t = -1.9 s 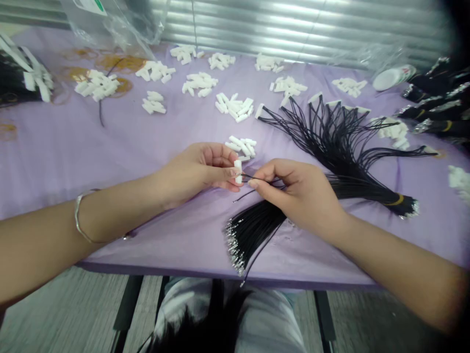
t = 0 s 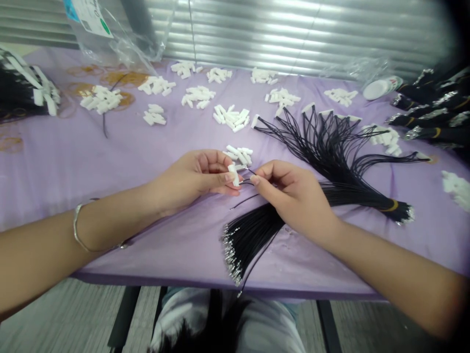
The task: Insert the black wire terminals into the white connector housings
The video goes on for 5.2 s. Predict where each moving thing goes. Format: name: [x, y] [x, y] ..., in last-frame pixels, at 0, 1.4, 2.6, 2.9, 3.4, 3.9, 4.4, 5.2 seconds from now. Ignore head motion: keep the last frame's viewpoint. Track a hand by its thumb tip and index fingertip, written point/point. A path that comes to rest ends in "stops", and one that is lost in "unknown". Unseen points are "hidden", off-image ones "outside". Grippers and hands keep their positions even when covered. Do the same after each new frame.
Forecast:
black wire with metal terminal: [246, 182] [243, 185] [240, 183] [240, 184] [240, 185] [241, 184] [249, 191] [251, 197]
black wire with metal terminal: [251, 172] [245, 185] [241, 181] [241, 181] [241, 182] [242, 181] [250, 189] [251, 195]
black wire with metal terminal: [244, 201] [244, 201] [243, 211] [242, 210] [243, 207] [242, 197] [251, 174] [251, 178]
left hand: [240, 179]/[236, 172] [238, 174]/[237, 168] [236, 171]/[239, 161] [236, 170]/[240, 162] [236, 172]/[239, 163] [238, 170]/[238, 163] [240, 178]/[244, 169] [242, 184]/[247, 175]
right hand: [253, 180]/[256, 188] [251, 187]/[251, 193] [246, 220]/[246, 221] [247, 220]/[246, 222] [250, 207]/[251, 211] [253, 199]/[251, 201] [259, 181]/[259, 183] [258, 179]/[262, 191]

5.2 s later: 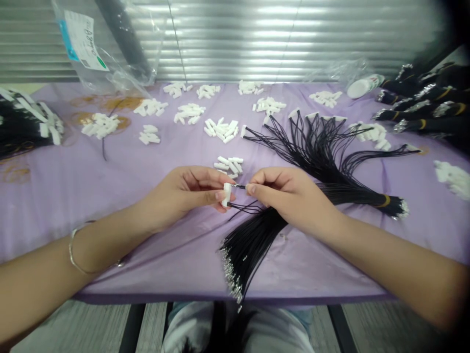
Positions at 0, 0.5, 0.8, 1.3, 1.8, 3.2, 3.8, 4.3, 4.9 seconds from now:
white connector housing: [226, 194] [227, 196] [227, 196] [226, 197] [227, 197] [226, 202] stops
black wire with metal terminal: [242, 186] [243, 189] [242, 189] [242, 190] [241, 192] [237, 198] stops
left hand: [230, 195]/[235, 185] [230, 196]/[235, 188] [230, 197]/[235, 188] [230, 197]/[235, 189] [230, 198]/[235, 190] [233, 204]/[232, 199] stops
right hand: [245, 188]/[251, 199] [247, 192]/[252, 201] [249, 192]/[253, 201] [249, 194]/[253, 202] [250, 198]/[253, 204] [245, 200]/[249, 208] stops

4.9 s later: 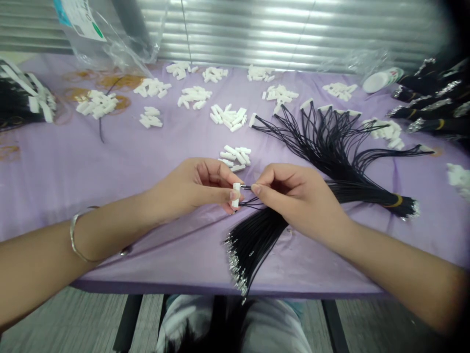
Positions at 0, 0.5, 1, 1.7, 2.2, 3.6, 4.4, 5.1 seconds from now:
white connector housing: [236, 195] [235, 194] [235, 196] [237, 194] [236, 195] [234, 175] [227, 192] [228, 189]
black wire with metal terminal: hidden hidden hidden hidden hidden [238, 210] [243, 198] [247, 195]
left hand: [243, 196]/[242, 192] [241, 198]/[241, 192] [241, 198]/[243, 194] [242, 191]/[246, 188] [242, 191]/[243, 190] [239, 179]/[232, 175] [238, 196]/[240, 191] [240, 192]/[242, 192]
right hand: [254, 190]/[262, 198] [252, 190]/[257, 201] [249, 190]/[251, 199] [253, 188]/[253, 193] [251, 189]/[251, 195] [246, 210]/[245, 208] [255, 201]/[255, 209] [260, 202]/[258, 210]

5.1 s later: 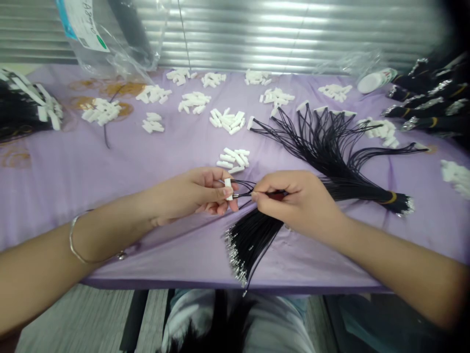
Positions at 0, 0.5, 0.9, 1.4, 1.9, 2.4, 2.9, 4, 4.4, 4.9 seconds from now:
black wire with metal terminal: hidden hidden hidden [243, 214] [241, 198] [240, 196] [238, 195] [238, 191] stops
left hand: [240, 192]/[241, 192] [239, 196]/[241, 196] [243, 195]/[239, 199] [236, 191]/[240, 188] [239, 193]/[244, 193] [239, 193]/[243, 194] [239, 192]/[238, 195] [236, 185]/[236, 182] stops
right hand: [259, 201]/[257, 208] [256, 203]/[252, 210] [247, 201]/[246, 207] [253, 223]/[253, 226] [250, 197]/[253, 203] [249, 195]/[250, 201] [244, 198]/[246, 202] [247, 203]/[246, 206] [246, 203]/[244, 203] [252, 209]/[251, 209]

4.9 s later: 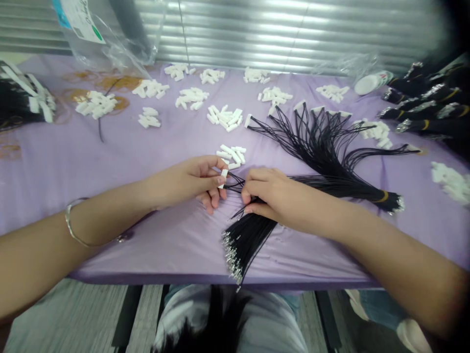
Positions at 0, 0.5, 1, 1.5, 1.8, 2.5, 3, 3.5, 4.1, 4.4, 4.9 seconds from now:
white connector housing: [222, 178] [222, 177] [222, 180] [224, 182] [225, 186] [226, 186] [226, 189] [226, 191] [225, 184] stops
black wire with metal terminal: [239, 211] [239, 188] [242, 179] [240, 179] [241, 180] [240, 180] [239, 183] [237, 185] [241, 177] [241, 178] [241, 183]
left hand: [231, 182]/[231, 178] [231, 180]/[231, 181] [230, 183]/[234, 174] [231, 187]/[232, 181] [234, 189]/[231, 185] [237, 191]/[231, 185] [235, 193]/[231, 189] [236, 195]/[233, 192] [234, 187]/[231, 181] [233, 184]/[232, 178] [234, 188]/[234, 185]
right hand: [246, 206]/[246, 206] [251, 189]/[252, 190] [249, 183]/[255, 189] [248, 179]/[252, 189] [251, 182]/[254, 190] [249, 185]/[250, 192] [249, 184]/[252, 192] [243, 186]/[243, 192] [251, 179]/[249, 182] [254, 182]/[251, 184] [253, 187]/[251, 189]

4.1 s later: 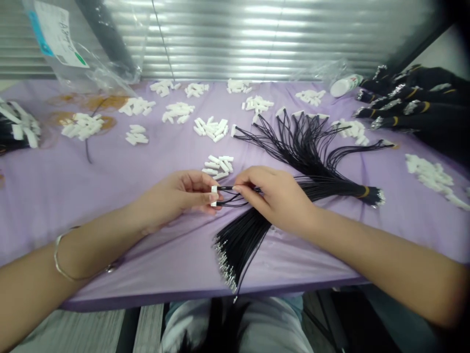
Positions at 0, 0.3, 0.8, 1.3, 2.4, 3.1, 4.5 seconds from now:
white connector housing: [214, 196] [214, 194] [213, 198] [212, 200] [215, 193] [219, 200] [252, 190]
black wire with metal terminal: [228, 187] [229, 189] [229, 193] [222, 195] [225, 186] [227, 195] hidden
left hand: [222, 198]/[220, 192] [221, 195]/[220, 189] [222, 200]/[222, 196] [224, 199]/[224, 198] [221, 194]/[219, 187] [226, 202]/[224, 195] [224, 245]/[263, 210]
right hand: [238, 189]/[237, 191] [241, 191]/[238, 194] [240, 197]/[238, 199] [238, 200]/[230, 200] [238, 212]/[222, 214] [234, 196]/[230, 179] [265, 154]/[265, 159]

